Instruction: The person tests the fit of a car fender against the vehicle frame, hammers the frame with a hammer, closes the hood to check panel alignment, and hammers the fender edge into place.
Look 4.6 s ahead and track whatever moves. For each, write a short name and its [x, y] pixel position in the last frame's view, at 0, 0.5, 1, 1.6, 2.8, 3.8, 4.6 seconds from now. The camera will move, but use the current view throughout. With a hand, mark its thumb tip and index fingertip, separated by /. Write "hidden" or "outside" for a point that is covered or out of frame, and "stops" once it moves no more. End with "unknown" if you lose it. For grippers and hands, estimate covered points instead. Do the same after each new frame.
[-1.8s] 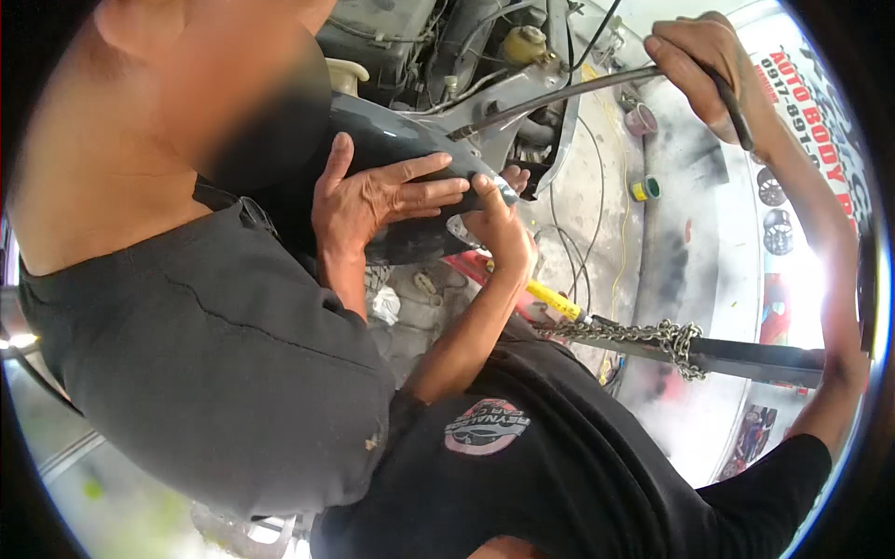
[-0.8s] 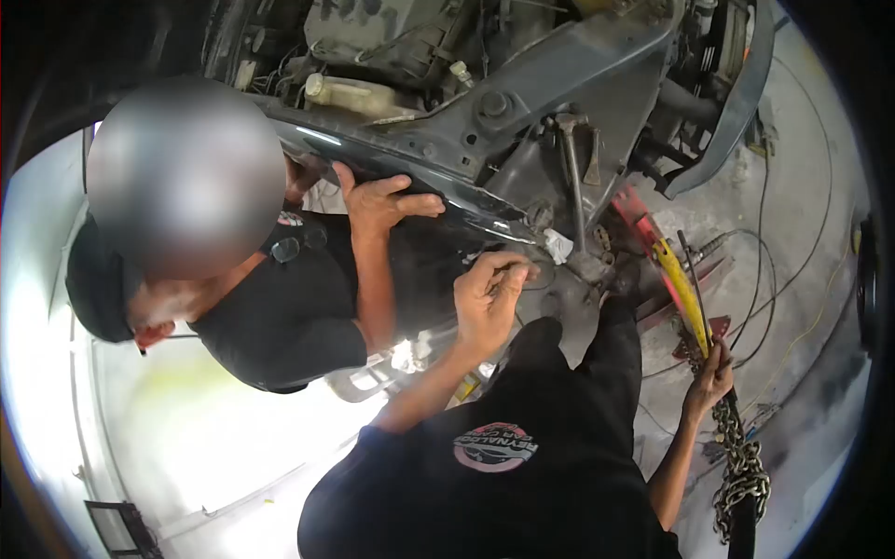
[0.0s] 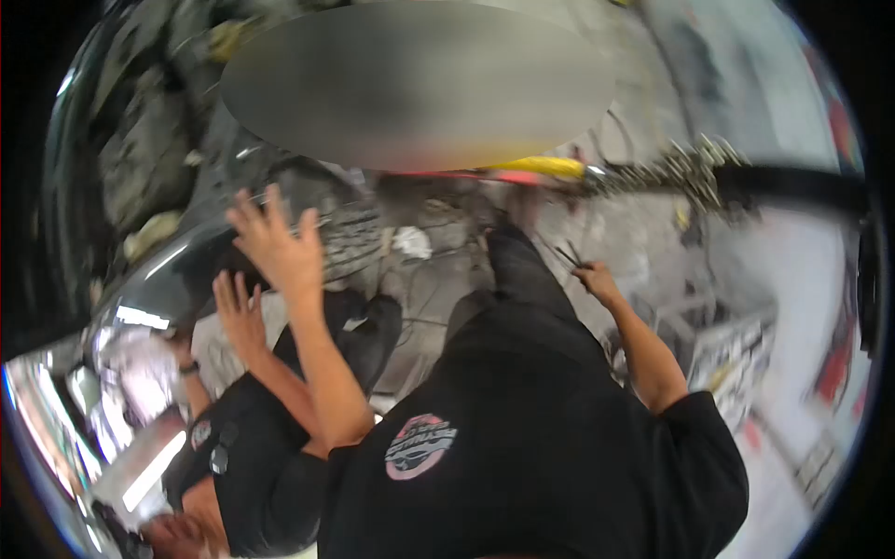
long screwdriver and flat metal bar: [575, 260] [668, 349] [731, 356] hidden hidden hidden hidden
left hand: [305, 209]/[270, 187] [267, 259]/[241, 242] [550, 268]/[539, 263] [740, 236]/[733, 229] [648, 79]/[648, 87] [528, 54]/[524, 72] unknown
right hand: [575, 269]/[576, 270] [661, 358]/[659, 355] [729, 360]/[730, 359] [703, 362]/[703, 362] outside outside unknown

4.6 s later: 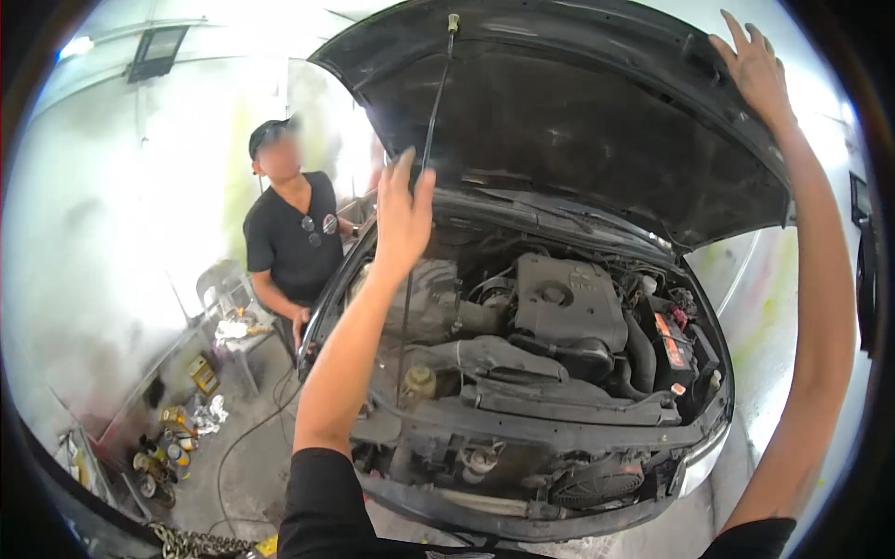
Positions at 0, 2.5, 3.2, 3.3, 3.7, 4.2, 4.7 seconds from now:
dark gray car hood: [573, 112] hidden [486, 348] [479, 350] [468, 354] [442, 341] [421, 342]

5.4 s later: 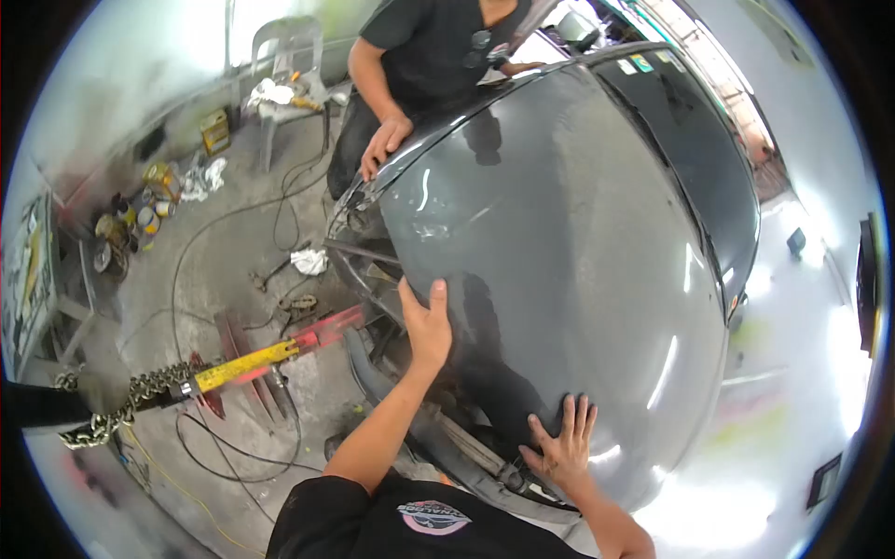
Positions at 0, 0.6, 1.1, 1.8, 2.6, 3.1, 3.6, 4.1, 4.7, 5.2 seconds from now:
dark gray car hood: [559, 266] [666, 436] [669, 461] [665, 464] [615, 419] [542, 270] [539, 254] [533, 237] [521, 213] [531, 200]
left hand: [440, 279]/[418, 266] [577, 428]/[581, 401] [611, 487]/[628, 473] [604, 494]/[624, 479] [560, 477]/[584, 457] [368, 205]/[369, 198] [379, 164]/[399, 168] [384, 171]/[402, 177] [398, 180]/[398, 180] [386, 181]/[393, 182]
right hand: [523, 447]/[529, 413] [602, 499]/[626, 486] [614, 495]/[639, 485] [526, 544]/[543, 532] [608, 497]/[619, 483] [589, 426]/[610, 411] [586, 419]/[609, 406] [567, 376]/[592, 359] [514, 340]/[533, 308] [443, 281]/[449, 235]

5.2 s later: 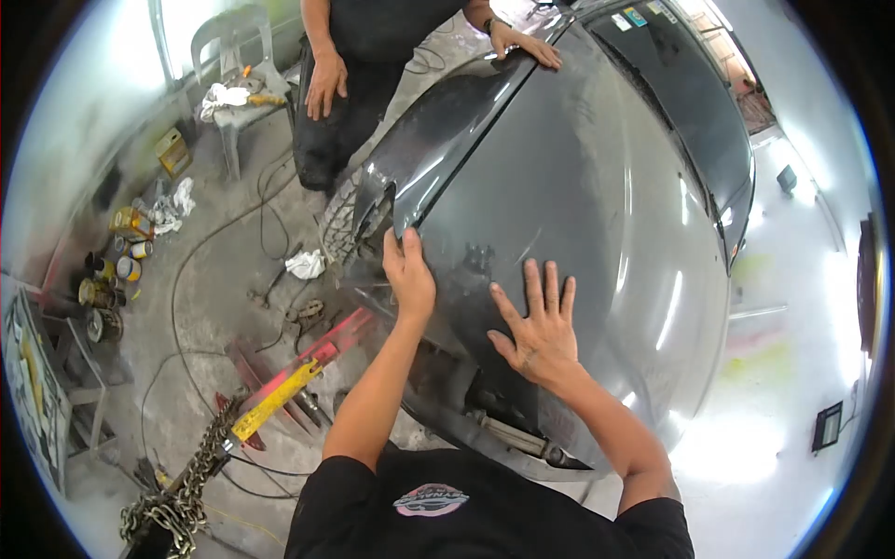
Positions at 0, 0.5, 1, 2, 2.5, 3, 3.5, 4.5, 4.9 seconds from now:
dark gray car hood: [580, 238] [549, 269] [541, 270] [562, 282] [569, 294] [572, 289] [598, 290] [600, 302] [619, 319]
glossy dark gray car fender: [447, 126] [425, 149] [413, 161] [420, 135] [412, 136] [415, 133] [428, 139] [433, 148] [467, 122]
left hand: [410, 225]/[415, 220] [408, 244]/[416, 233] [385, 212]/[402, 213] [390, 207]/[401, 206] [390, 211]/[400, 208] [391, 213]/[399, 208] [393, 212]/[401, 206] [402, 221]/[406, 214] [488, 281]/[469, 246]
right hand: [495, 333]/[497, 285] [485, 323]/[487, 274] [485, 320]/[491, 271] [486, 322]/[493, 273] [487, 323]/[493, 275] [487, 323]/[493, 275] [495, 321]/[503, 276] [604, 416]/[625, 397] [606, 417]/[623, 398]

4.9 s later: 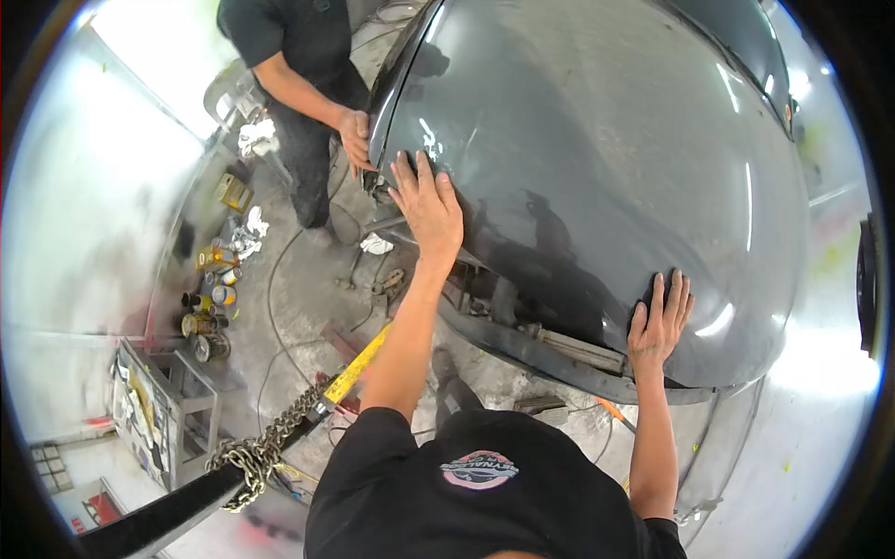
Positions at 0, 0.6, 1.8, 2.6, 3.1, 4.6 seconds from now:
dark gray car hood: [601, 168] [603, 173] [608, 174] [653, 229] [711, 233] [678, 182]
left hand: [442, 172]/[417, 150] [417, 111]/[392, 93] [476, 138]/[445, 111] [655, 280]/[649, 246] [686, 317]/[685, 287] [493, 487]/[492, 481]
right hand: [644, 298]/[660, 271] [647, 299]/[663, 272] [651, 301]/[665, 275] [728, 383]/[741, 370] [734, 395]/[752, 384] [576, 498]/[576, 484]

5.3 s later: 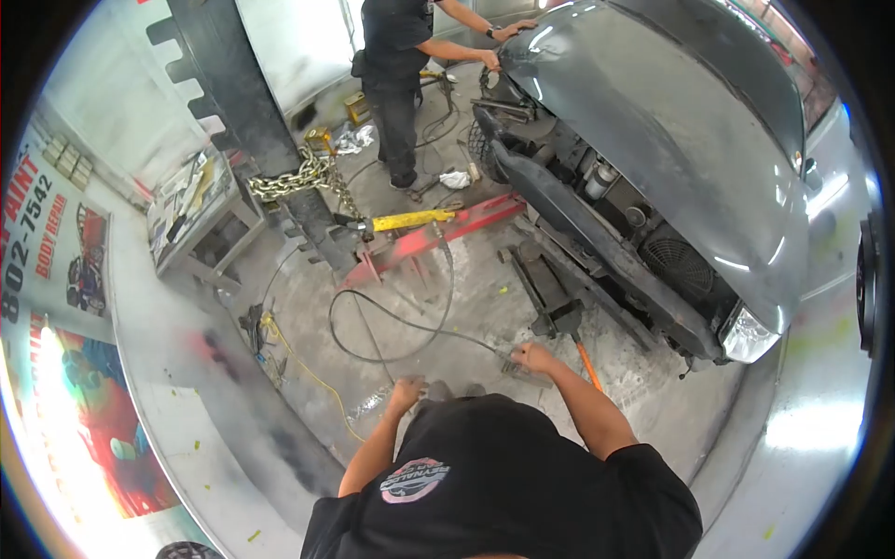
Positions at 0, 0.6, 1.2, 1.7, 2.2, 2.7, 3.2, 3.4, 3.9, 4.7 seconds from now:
left hand: [420, 377]/[422, 379] [345, 392]/[351, 392] [255, 351]/[259, 354] [258, 276]/[262, 281] [255, 228]/[256, 233] [255, 188]/[253, 194] [283, 150]/[281, 155] [293, 143]/[292, 146] [322, 118]/[321, 121] [338, 99]/[339, 102]
right hand: [511, 354]/[515, 350] [489, 371]/[491, 367] [350, 312]/[361, 314] [335, 299]/[344, 303] [292, 257]/[294, 265] [284, 239]/[288, 243] [304, 195]/[308, 200] [330, 181]/[337, 185] [340, 177]/[346, 179] [356, 146]/[358, 152]

